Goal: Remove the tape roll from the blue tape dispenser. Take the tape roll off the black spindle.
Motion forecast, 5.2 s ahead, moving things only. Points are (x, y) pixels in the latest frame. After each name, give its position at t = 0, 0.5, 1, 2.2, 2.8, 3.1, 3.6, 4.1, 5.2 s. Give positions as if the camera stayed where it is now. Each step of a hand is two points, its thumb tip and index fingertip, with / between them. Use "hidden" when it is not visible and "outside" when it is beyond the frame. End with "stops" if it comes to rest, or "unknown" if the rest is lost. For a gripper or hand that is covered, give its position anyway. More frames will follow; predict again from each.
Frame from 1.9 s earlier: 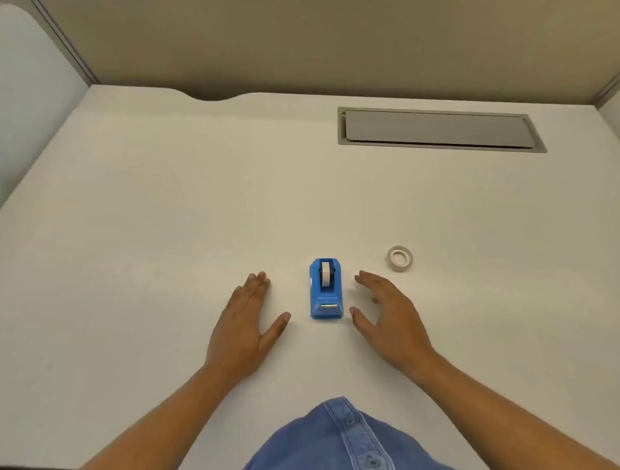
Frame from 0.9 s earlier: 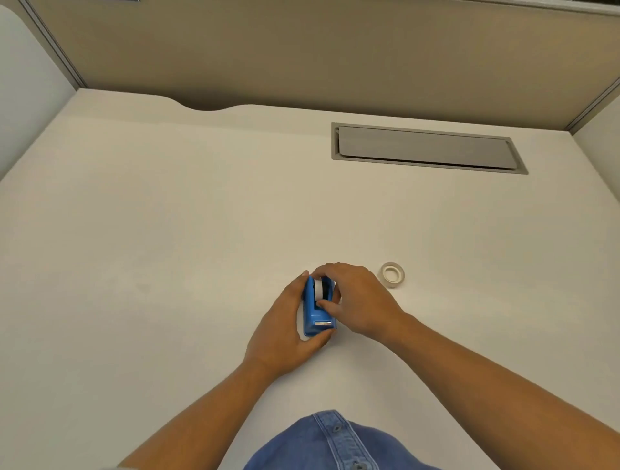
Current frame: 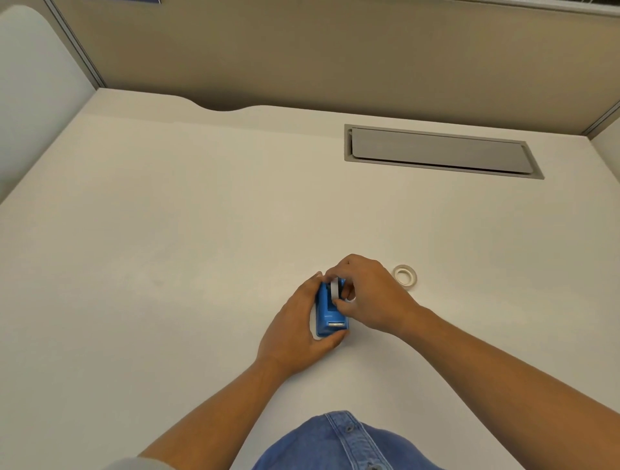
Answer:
white tape roll: (335, 290) (335, 291) (336, 289) (357, 315) (378, 342) (385, 358) (395, 342) (387, 312) (390, 312)
black spindle: (340, 290) (340, 291) (341, 290) (349, 312) (365, 330) (368, 338) (358, 326) (354, 328) (353, 339)
left hand: (348, 329)/(324, 274) (349, 329)/(325, 275) (350, 329)/(330, 276) (351, 318)/(350, 295) (363, 339)/(365, 314) (367, 347)/(365, 320) (352, 331)/(353, 316) (355, 336)/(350, 316) (348, 352)/(348, 329)
right hand: (335, 299)/(322, 281) (336, 300)/(320, 283) (335, 299)/(321, 283) (353, 329)/(338, 312) (364, 355)/(383, 304) (368, 365)/(383, 328) (380, 348)/(395, 314) (376, 321)/(382, 290) (396, 286)/(406, 256)

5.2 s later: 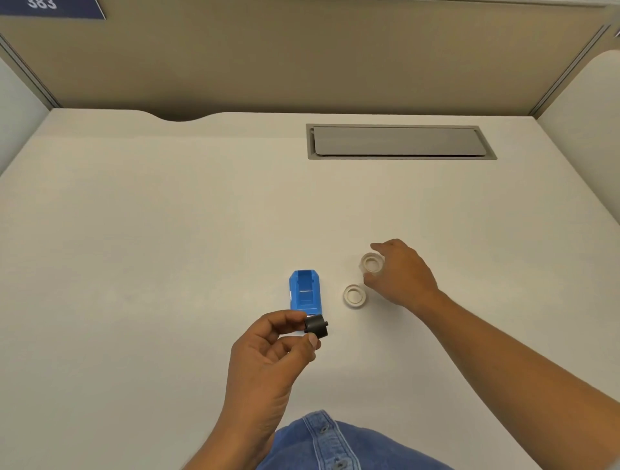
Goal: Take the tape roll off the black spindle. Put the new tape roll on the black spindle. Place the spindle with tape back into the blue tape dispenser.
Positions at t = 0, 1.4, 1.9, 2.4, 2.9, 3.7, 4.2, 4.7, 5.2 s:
glossy clear tape roll: (372, 264) (326, 339) (313, 345) (316, 340) (311, 307) (302, 274) (305, 277) (303, 279) (303, 283)
black spindle: (316, 326) (311, 327) (317, 331) (318, 329) (311, 306) (302, 280) (303, 282) stops
left hand: (312, 338)/(308, 316) (307, 339)/(302, 313) (315, 338)/(318, 321) (313, 334)/(317, 321) (303, 306)/(305, 300) (295, 280)/(297, 274) (296, 282)/(296, 274) (311, 320)/(293, 269) (300, 302)/(300, 275)
right hand: (365, 274)/(372, 244) (339, 352)/(335, 308) (327, 355)/(331, 319) (335, 331)/(327, 322) (322, 307)/(321, 304) (314, 279)/(310, 274) (307, 293)/(301, 265) (305, 292)/(302, 268) (316, 297)/(305, 277)

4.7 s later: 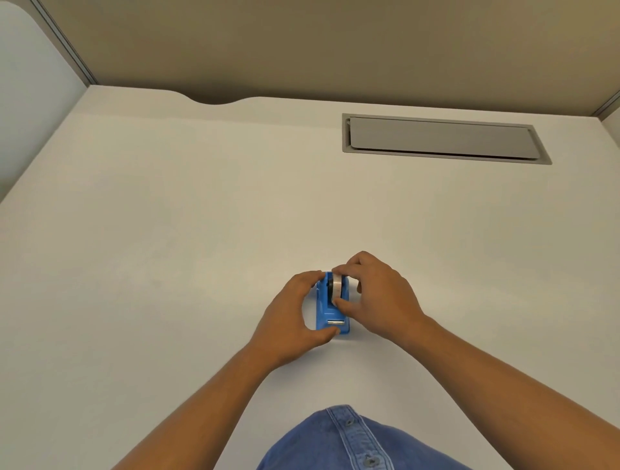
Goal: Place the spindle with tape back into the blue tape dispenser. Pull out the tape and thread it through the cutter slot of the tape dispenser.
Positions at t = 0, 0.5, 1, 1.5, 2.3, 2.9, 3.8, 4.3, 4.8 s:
left hand: (339, 327)/(323, 271) (328, 306)/(330, 277) (339, 291)/(331, 274) (334, 289)/(326, 271) (333, 284)/(328, 270) (326, 277)/(332, 272) (336, 274)/(337, 274) (330, 272)/(331, 274) (347, 295)/(333, 258)
right hand: (333, 296)/(332, 270) (345, 303)/(335, 281) (339, 284)/(346, 273) (333, 298)/(344, 272) (334, 301)/(337, 270) (332, 299)/(336, 273) (332, 299)/(333, 275) (341, 284)/(340, 280) (344, 279)/(342, 284)

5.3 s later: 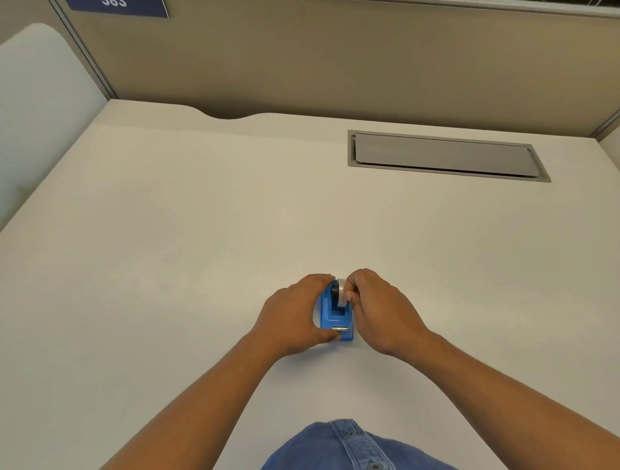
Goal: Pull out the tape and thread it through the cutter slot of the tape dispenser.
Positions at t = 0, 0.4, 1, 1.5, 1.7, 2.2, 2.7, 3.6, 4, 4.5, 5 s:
left hand: (342, 332)/(333, 274) (343, 331)/(333, 274) (346, 328)/(344, 273) (345, 330)/(343, 275) (348, 329)/(345, 277) (348, 334)/(334, 273) (347, 340)/(330, 271) (343, 348)/(332, 276) (340, 344)/(329, 276) (341, 346)/(333, 275) (337, 339)/(330, 272)
right hand: (354, 293)/(349, 299) (354, 310)/(354, 318) (350, 314)/(350, 323) (351, 316)/(351, 325) (347, 320)/(349, 329) (346, 333)/(348, 339) (343, 348)/(343, 346) (356, 352)/(360, 342) (337, 352)/(338, 342) (341, 355)/(345, 344) (355, 342)/(357, 326)

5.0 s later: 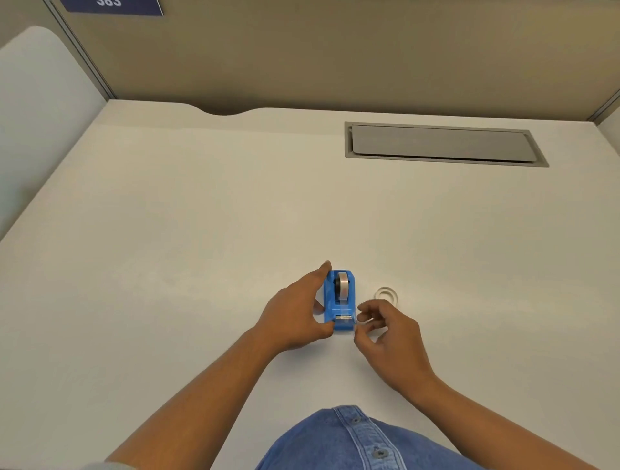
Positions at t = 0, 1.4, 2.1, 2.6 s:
left hand: (337, 325)/(329, 260) (338, 327)/(330, 263) (338, 331)/(340, 281) (338, 328)/(333, 268)
right hand: (355, 327)/(357, 311) (341, 325)/(357, 324) (345, 322)/(358, 325) (348, 324)/(353, 315)

